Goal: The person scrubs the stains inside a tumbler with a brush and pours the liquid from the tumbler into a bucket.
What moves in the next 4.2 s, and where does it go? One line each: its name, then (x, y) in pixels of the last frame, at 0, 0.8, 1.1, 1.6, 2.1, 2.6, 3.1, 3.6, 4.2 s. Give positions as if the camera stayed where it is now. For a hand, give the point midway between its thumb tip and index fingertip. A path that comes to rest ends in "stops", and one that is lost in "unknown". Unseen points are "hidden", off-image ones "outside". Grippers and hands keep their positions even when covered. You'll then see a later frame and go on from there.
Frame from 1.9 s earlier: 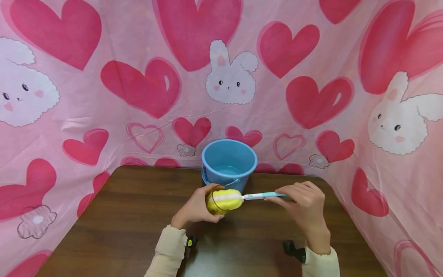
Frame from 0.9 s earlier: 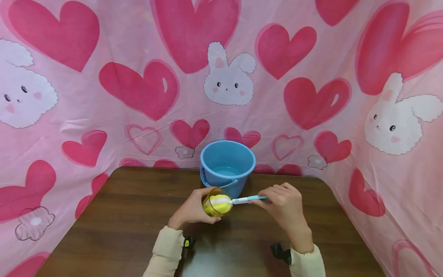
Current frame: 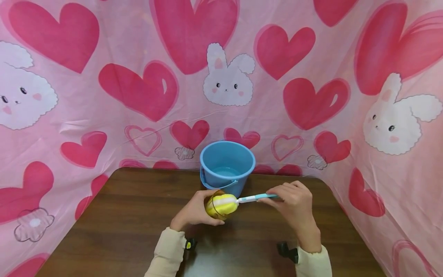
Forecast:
yellow sponge brush with teal handle: (244, 200) (244, 202) (251, 194) (243, 201) (245, 199) (246, 197) (241, 200) (246, 197) (244, 195)

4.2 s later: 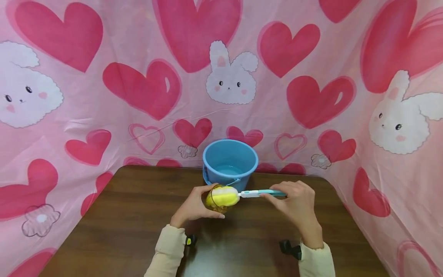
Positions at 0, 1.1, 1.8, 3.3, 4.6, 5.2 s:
right hand: (267, 195) (260, 196) (267, 198) (276, 192) (267, 200) (266, 195)

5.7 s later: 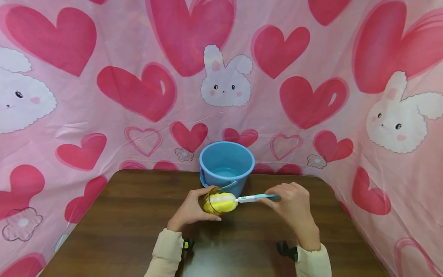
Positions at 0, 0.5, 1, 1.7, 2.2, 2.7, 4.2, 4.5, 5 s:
right hand: (264, 199) (265, 196) (264, 198) (272, 199) (272, 203) (269, 202) (266, 200) (265, 205) (264, 204)

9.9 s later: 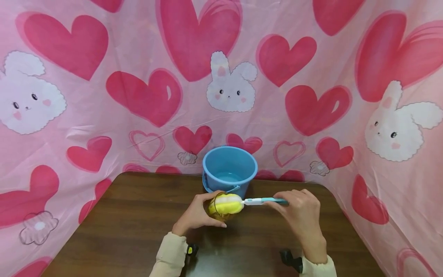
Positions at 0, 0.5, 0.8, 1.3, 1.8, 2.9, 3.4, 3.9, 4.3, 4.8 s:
yellow sponge brush with teal handle: (251, 202) (252, 201) (249, 203) (246, 205) (257, 200) (253, 204) (243, 208) (254, 200) (248, 201) (246, 203)
right hand: (272, 203) (275, 202) (270, 203) (264, 204) (280, 200) (274, 203) (259, 207) (275, 202) (265, 201) (262, 203)

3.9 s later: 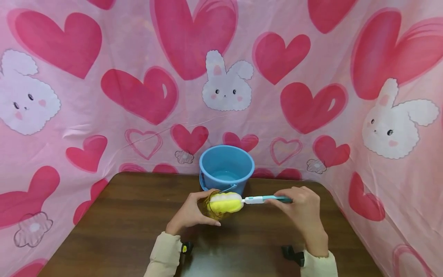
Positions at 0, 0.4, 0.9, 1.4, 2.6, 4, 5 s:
right hand: (272, 202) (262, 201) (259, 203) (272, 199) (271, 200) (270, 202) (278, 202)

